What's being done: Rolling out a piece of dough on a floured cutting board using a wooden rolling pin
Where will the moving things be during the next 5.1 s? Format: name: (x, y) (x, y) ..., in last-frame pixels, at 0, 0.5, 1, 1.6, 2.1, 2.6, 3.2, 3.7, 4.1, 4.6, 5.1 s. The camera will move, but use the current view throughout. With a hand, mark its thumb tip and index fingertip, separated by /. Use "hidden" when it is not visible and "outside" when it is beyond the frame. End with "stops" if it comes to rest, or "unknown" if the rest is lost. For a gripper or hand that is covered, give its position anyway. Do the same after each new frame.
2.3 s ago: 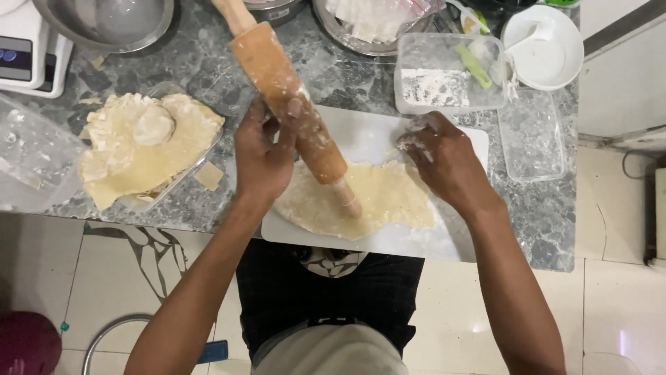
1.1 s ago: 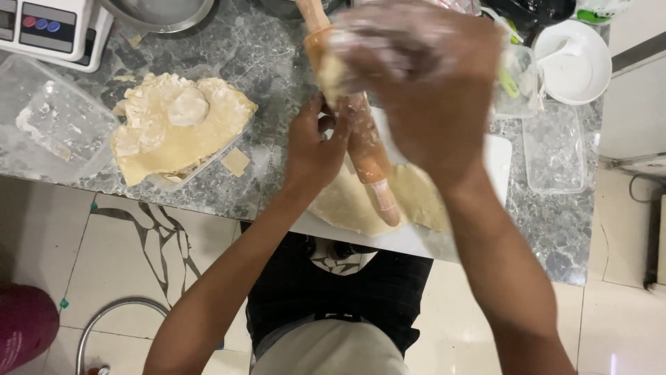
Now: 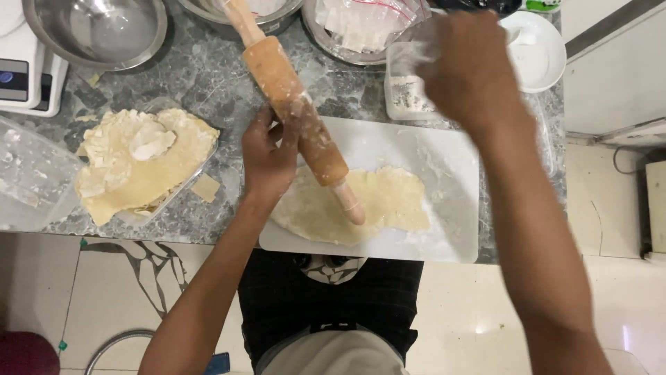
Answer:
wooden rolling pin: (296, 111) (288, 115) (277, 112) (270, 129) (265, 129) stops
clear plastic flour container: (421, 83) (436, 79) (441, 83) stops
left hand: (297, 110)/(297, 108) (287, 111)/(292, 105) (276, 109)/(285, 108) (265, 129)/(277, 126) (257, 129)/(272, 129) (252, 133)/(263, 147) (253, 134)/(265, 133) (259, 121)/(266, 150) (258, 125)/(269, 145) (258, 124)/(270, 143) (257, 124)/(270, 138)
right hand: (431, 61)/(428, 76) (401, 117)/(413, 74) (428, 103)/(417, 91) (441, 181)/(434, 167) (435, 193)/(430, 174) (374, 244)/(403, 190) (359, 231)/(393, 183) (341, 225)/(372, 172) (348, 214)/(373, 166) (353, 224)/(380, 177) (389, 247)/(411, 195)

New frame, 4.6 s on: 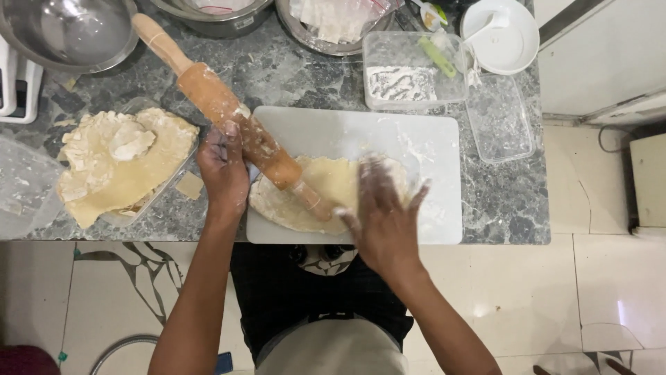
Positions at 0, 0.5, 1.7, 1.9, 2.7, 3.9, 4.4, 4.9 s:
clear plastic flour container: (415, 70) (415, 70) (415, 70) (415, 70) (400, 72) (391, 72) stops
left hand: (233, 118)/(248, 137) (232, 118)/(248, 133) (226, 127)/(239, 142) (227, 128)/(234, 154) (231, 126)/(242, 116) (235, 123)/(239, 148) (228, 123)/(238, 147) (231, 128)/(244, 127)
right hand: (337, 213)/(361, 166) (373, 234)/(392, 181) (363, 251)/(397, 198) (363, 247)/(402, 194) (380, 77)/(413, 89) (410, 184)/(408, 170) (384, 203)/(375, 193) (339, 251)/(374, 201)

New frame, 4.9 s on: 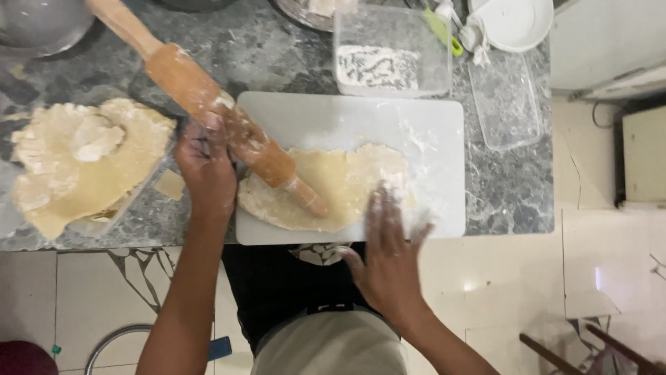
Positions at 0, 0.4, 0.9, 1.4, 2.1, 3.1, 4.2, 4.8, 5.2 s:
wooden rolling pin: (221, 116) (219, 115) (218, 116) (211, 114) (202, 114) (210, 115) (247, 109) (293, 121) (252, 123)
left hand: (214, 120)/(229, 117) (210, 120)/(225, 108) (208, 122)/(223, 111) (202, 124)/(220, 130) (186, 121)/(207, 116) (198, 121)/(215, 109) (257, 104)/(256, 110) (306, 123)/(289, 107) (263, 126)/(250, 116)
right hand: (338, 248)/(375, 196) (342, 253)/(376, 197) (336, 235)/(363, 178) (305, 230)/(333, 159) (365, 249)/(397, 190) (317, 227)/(339, 165) (418, 173)/(415, 162) (332, 204)/(350, 206) (447, 150)/(462, 144)

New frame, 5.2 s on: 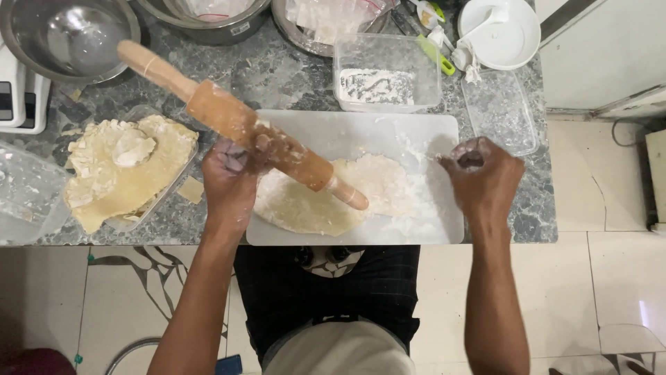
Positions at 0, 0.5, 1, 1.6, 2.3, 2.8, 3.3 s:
wooden rolling pin: (261, 135) (247, 152) (244, 148) (291, 107) (295, 109) (282, 123) (282, 123)
green-handled knife: (425, 43) (421, 44) (448, 55) (523, 65) (452, 118) outside outside
left hand: (271, 138)/(260, 131) (241, 155)/(246, 146) (251, 154)/(242, 136) (299, 91)/(300, 111) (314, 93)/(223, 75) (418, 162)/(418, 151) (435, 188)/(456, 209)
right hand: (443, 162)/(455, 155) (461, 68)/(447, 70) (484, 74)/(468, 93) (540, 94)/(530, 113) (475, 144)/(460, 150) (532, 31)/(508, 53) (532, 15)/(508, 23)

